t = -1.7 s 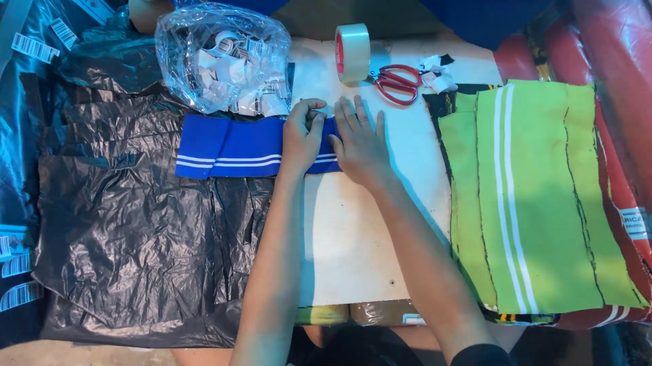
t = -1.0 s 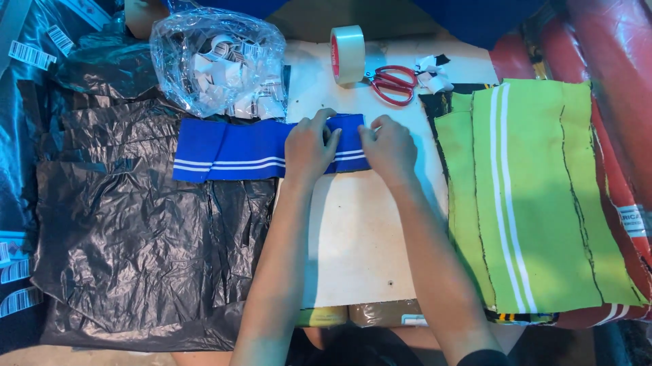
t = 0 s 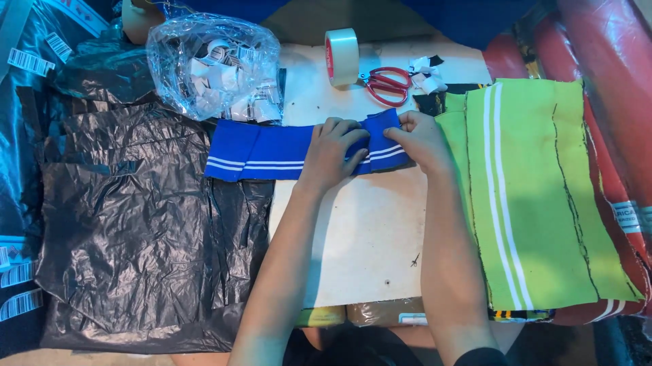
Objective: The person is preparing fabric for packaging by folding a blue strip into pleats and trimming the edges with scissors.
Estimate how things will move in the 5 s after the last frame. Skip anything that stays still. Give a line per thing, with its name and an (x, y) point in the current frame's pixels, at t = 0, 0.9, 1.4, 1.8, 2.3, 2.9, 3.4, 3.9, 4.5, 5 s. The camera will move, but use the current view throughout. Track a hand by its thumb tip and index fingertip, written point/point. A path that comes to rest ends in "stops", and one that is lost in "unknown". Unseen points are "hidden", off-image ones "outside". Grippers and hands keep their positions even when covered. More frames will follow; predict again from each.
blue fabric strip with white stripes: (304, 151) (297, 151) (289, 151) (289, 150) (287, 150) (286, 151) (286, 150) (287, 151) (290, 149) (293, 148)
left hand: (365, 151)/(366, 135) (303, 121)/(307, 97) (306, 117)/(309, 100) (306, 116)/(310, 98) (324, 123)/(327, 109) (331, 135)/(330, 119) (330, 134)/(330, 118) (330, 133)/(329, 120) (334, 132)/(335, 120) (337, 132)/(337, 122)
right hand: (385, 128)/(387, 124) (370, 113)/(366, 115) (326, 134)/(332, 110) (316, 143)/(323, 120) (366, 126)/(371, 132) (350, 132)/(362, 135) (349, 129)/(361, 111) (351, 118)/(358, 106) (355, 123)/(361, 106) (359, 121)/(366, 103)

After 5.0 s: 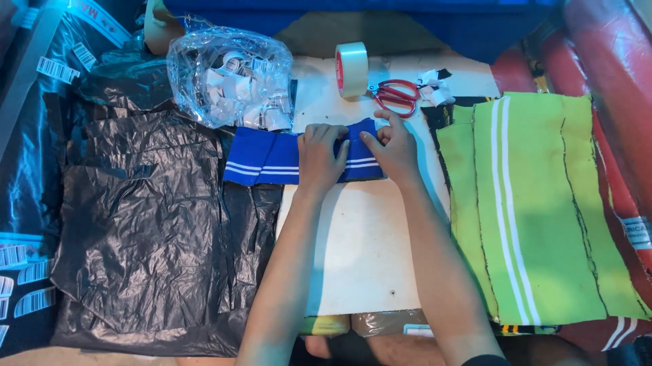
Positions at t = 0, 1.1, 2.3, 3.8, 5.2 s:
blue fabric strip with white stripes: (302, 157) (316, 155) (319, 159) (319, 160) (309, 159)
left hand: (345, 142)/(346, 132) (356, 154)/(355, 136) (340, 137)/(342, 124) (343, 137)/(339, 132) (236, 131)/(241, 111)
right hand: (367, 131)/(374, 114) (379, 130)/(387, 109) (351, 135)/(350, 123) (354, 133)/(353, 131) (357, 134)/(366, 134)

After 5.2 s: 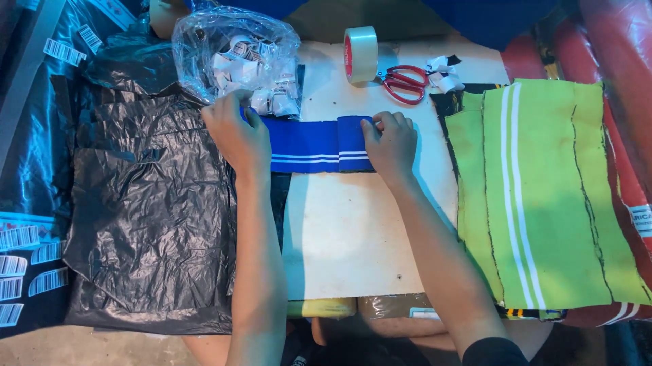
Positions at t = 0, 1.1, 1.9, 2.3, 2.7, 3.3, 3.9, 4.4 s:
blue fabric strip with white stripes: (316, 145) (324, 142) (317, 142) (317, 142) (318, 141) (351, 141) (315, 143) (328, 143)
left hand: (244, 116)/(249, 95) (370, 151)/(370, 142) (312, 126)/(322, 119) (311, 124)/(322, 119) (329, 129)/(331, 123) (353, 142)/(354, 125) (295, 131)/(286, 121) (313, 116)/(307, 98)
right hand: (364, 120)/(373, 121) (388, 108)/(397, 109) (328, 140)/(329, 115) (320, 146)/(324, 117) (359, 124)/(370, 128) (368, 110)/(376, 116) (317, 150)/(316, 124) (324, 149)/(322, 119)

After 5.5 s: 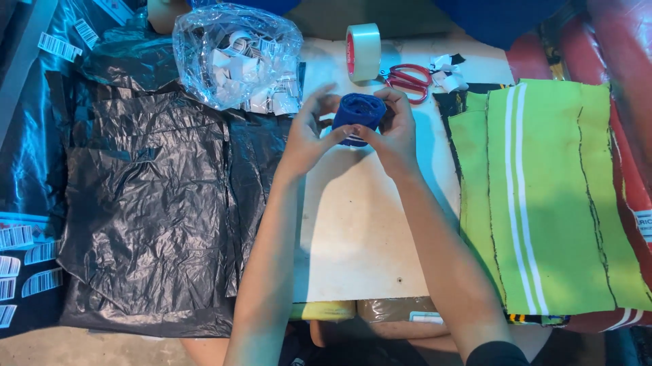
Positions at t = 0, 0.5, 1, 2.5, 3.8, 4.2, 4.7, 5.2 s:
blue fabric strip with white stripes: (358, 119) (359, 122) (359, 125) (342, 127) (340, 129) (340, 133) (343, 135) (344, 137)
red-handled scissors: (400, 81) (400, 81) (400, 81) (403, 130) (398, 126) (408, 117) (386, 128) (385, 129)
left hand: (353, 129)/(336, 86) (356, 142)/(353, 115) (352, 151)/(355, 127) (347, 121)/(346, 108) (346, 119)/(344, 109) (348, 123)/(347, 111) (350, 124)/(347, 116) (352, 127)/(348, 122)
right hand: (350, 127)/(379, 95) (354, 133)/(364, 109) (355, 137)/(360, 111) (398, 129)/(413, 123) (400, 126)/(390, 115) (397, 128)/(388, 94) (384, 149)/(379, 112) (383, 151)/(376, 114)

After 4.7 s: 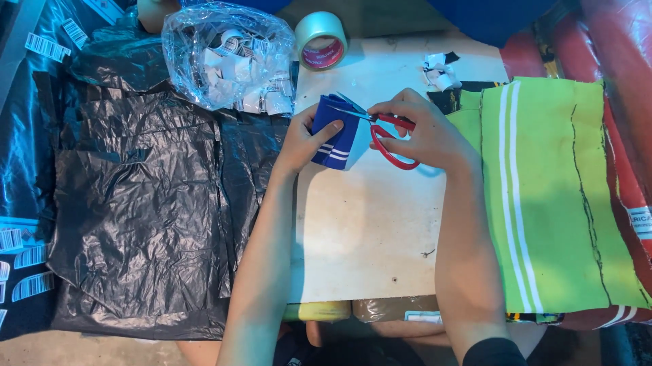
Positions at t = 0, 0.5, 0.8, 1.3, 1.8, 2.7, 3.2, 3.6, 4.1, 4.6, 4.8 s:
red-handled scissors: (379, 125) (378, 126) (378, 127) (380, 130) (378, 129) (380, 131) (383, 123) (385, 125) (387, 125) stops
left hand: (343, 121)/(341, 114) (344, 124)/(341, 119) (344, 124)/(341, 120) (344, 126)/(340, 123) (346, 126)/(343, 122) (347, 126)/(343, 119) (346, 127)/(346, 119) (349, 131)/(350, 118) (348, 132)/(351, 130) stops
right hand: (378, 146)/(372, 109) (377, 148)/(369, 111) (378, 150)/(371, 112) (381, 149)/(375, 115) (373, 155)/(367, 114) (371, 145)/(372, 119) (370, 150)/(373, 107) (377, 144)/(377, 108) (381, 142)/(379, 110) (383, 151)/(382, 117) (384, 149)/(382, 117)

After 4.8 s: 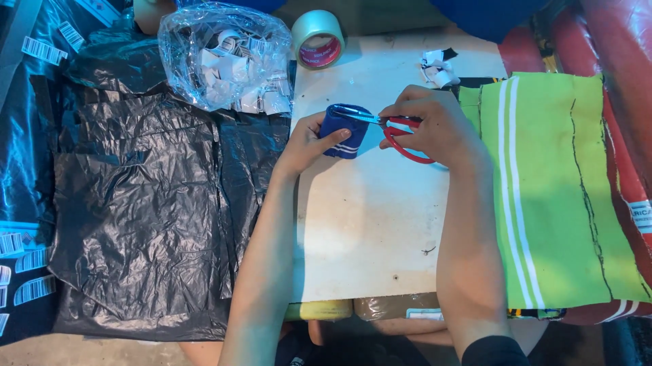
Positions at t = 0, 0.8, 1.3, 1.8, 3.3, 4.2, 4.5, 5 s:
blue fabric strip with white stripes: (343, 131) (348, 133) (346, 134) (348, 131) (311, 109) (327, 114) (332, 110) (296, 96)
red-handled scissors: (389, 125) (385, 125) (375, 125) (383, 112) (365, 168) (365, 168) (365, 168) (370, 155)
left hand: (351, 129)/(350, 130) (353, 134)/(351, 134) (356, 134)/(352, 136) (358, 130)/(354, 133) (315, 95)/(312, 106) (331, 118)/(340, 123) (334, 115)/(336, 119) (297, 95)/(292, 91)
right hand: (382, 146)/(380, 114) (376, 145)/(375, 112) (377, 148)/(370, 104) (376, 128)/(376, 97) (374, 102)/(376, 99) (307, 124)/(313, 87) (327, 113)/(330, 69) (372, 176)/(380, 134)

